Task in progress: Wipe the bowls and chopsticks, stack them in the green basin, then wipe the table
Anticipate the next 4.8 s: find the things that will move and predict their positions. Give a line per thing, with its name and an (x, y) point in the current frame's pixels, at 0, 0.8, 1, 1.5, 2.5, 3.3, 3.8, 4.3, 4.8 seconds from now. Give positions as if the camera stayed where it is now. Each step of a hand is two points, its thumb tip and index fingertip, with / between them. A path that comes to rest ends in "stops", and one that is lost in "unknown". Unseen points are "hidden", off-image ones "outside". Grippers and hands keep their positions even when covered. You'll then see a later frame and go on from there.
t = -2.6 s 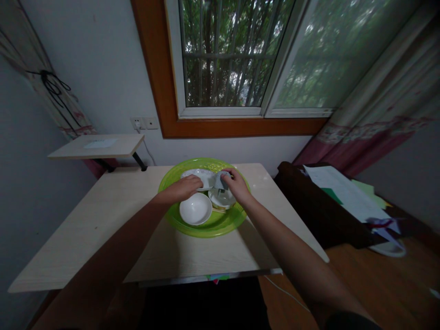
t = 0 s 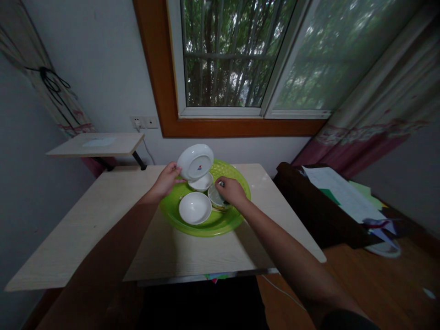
white shallow plate: (195, 162) (199, 168) (203, 170) (205, 174) (213, 171) stops
gray wiping cloth: (219, 191) (218, 189) (216, 183) (218, 186) (224, 178) (223, 177) (223, 177) (222, 175) (220, 179)
bunch of wooden chopsticks: (216, 208) (216, 208) hidden hidden hidden hidden (186, 194) (184, 184) (175, 180)
left hand: (183, 167)/(181, 169) (191, 168)/(188, 169) (196, 170)/(194, 171) (201, 171)/(201, 169) (188, 201)/(192, 198) unknown
right hand: (217, 184)/(216, 185) (214, 187)/(217, 175) (210, 190)/(215, 171) (217, 187)/(217, 176) (227, 169)/(228, 168) (227, 172)/(229, 169) (226, 172)/(230, 169) (226, 170)/(232, 159) (211, 174)/(212, 163)

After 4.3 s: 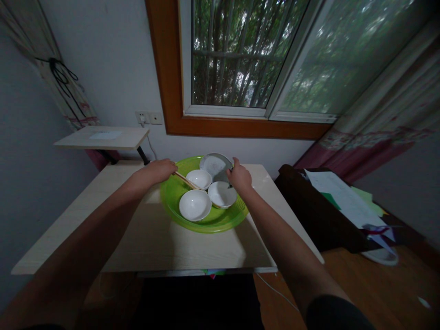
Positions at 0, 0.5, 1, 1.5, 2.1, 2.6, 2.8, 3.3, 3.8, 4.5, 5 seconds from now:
gray wiping cloth: (225, 174) (223, 178) (216, 186) (231, 192) (239, 193) (235, 184) (236, 167) (195, 176) (216, 173) (211, 173) (197, 178)
bunch of wooden chopsticks: (187, 181) (179, 176) (186, 169) (206, 175) (208, 180) (209, 175) (208, 170) (198, 176) (200, 176) (198, 175) (193, 179)
left hand: (172, 173)/(173, 176) (159, 168)/(160, 172) (163, 165)/(162, 170) (191, 179)/(188, 185) (193, 179)/(196, 177) (191, 178)/(190, 182) (189, 176)/(187, 179) (190, 178)/(187, 181) (188, 176)/(185, 182) (187, 172)/(184, 177) (192, 179)/(189, 184)
right hand: (229, 169)/(235, 158) (214, 172)/(216, 161) (207, 184)/(208, 173) (219, 179)/(221, 185) (226, 182)/(228, 187) (227, 172)/(229, 176) (233, 165)/(239, 160) (199, 178)/(194, 175) (217, 173)/(215, 169) (213, 175)/(213, 176) (198, 182)/(199, 182)

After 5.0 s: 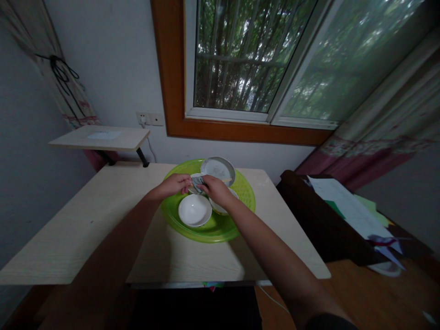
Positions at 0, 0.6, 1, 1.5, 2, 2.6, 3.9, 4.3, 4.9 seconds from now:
gray wiping cloth: (197, 182) (196, 174) (192, 184) (201, 184) (194, 189) (203, 174) (206, 192) (202, 196) (209, 189)
bunch of wooden chopsticks: (193, 183) (195, 182) (202, 190) (191, 178) (204, 194) (205, 192) (194, 179) (199, 187) (189, 173)
left hand: (193, 183)/(189, 188) (188, 177)/(187, 183) (190, 183)/(190, 186) (182, 170)/(180, 174) (193, 181)/(189, 185) (190, 178)/(188, 183) (183, 170)/(180, 174) (192, 179)/(188, 185) (172, 163)/(170, 166)
right hand: (199, 186)/(200, 186) (202, 186)/(198, 184) (199, 188)/(196, 185) (209, 187)/(206, 182) (201, 191)/(199, 187) (210, 178)/(207, 176) (206, 188)/(206, 186) (201, 188)/(200, 185) (208, 183)/(207, 180)

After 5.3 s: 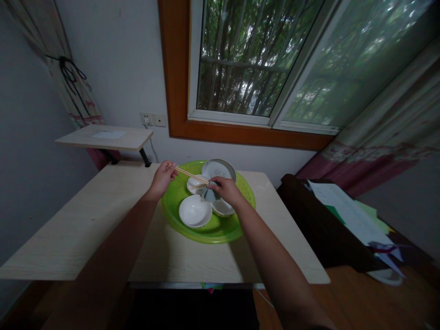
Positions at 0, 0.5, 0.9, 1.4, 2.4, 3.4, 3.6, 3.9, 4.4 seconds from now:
gray wiping cloth: (210, 192) (209, 191) (208, 186) (215, 177) (202, 197) stops
bunch of wooden chopsticks: (192, 175) (192, 176) (193, 174) (200, 184) (193, 179) (204, 189) (199, 185) (188, 179) (202, 188)
left hand: (176, 165)/(174, 168) (177, 165)/(175, 168) (176, 164)/(174, 168) (187, 170)/(184, 172) (180, 166)/(181, 168) (194, 177)/(191, 180) (186, 170)/(183, 174) (174, 163)/(172, 168) (191, 174)/(189, 179)
right hand: (209, 186)/(208, 184) (209, 186)/(207, 183) (216, 178)/(215, 176) (223, 169)/(222, 166) (205, 189)/(204, 186) stops

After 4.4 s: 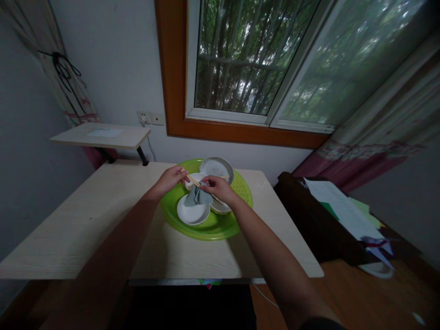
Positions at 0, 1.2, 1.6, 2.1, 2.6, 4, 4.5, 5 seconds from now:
bunch of wooden chopsticks: (200, 186) (203, 190) (190, 178) (198, 184) (203, 189) (190, 180) (197, 188) (201, 201)
left hand: (189, 172)/(187, 177) (194, 176)/(191, 181) (175, 161)/(175, 167) (185, 166)/(184, 172) (189, 171)/(185, 179) (179, 163)/(177, 171) (191, 168)/(187, 176) (195, 172)/(190, 182)

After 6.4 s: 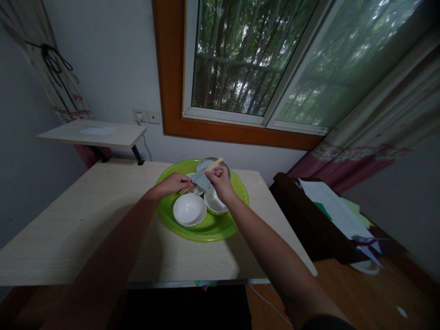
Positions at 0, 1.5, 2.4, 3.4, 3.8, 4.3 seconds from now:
gray wiping cloth: (200, 179) (202, 174) (213, 174) (216, 173) (209, 175) (210, 173)
right hand: (207, 171)/(217, 169) (212, 169)/(223, 166) (220, 165)/(231, 166) (226, 164)/(235, 166) (213, 169)/(220, 169) (215, 167)/(217, 167)

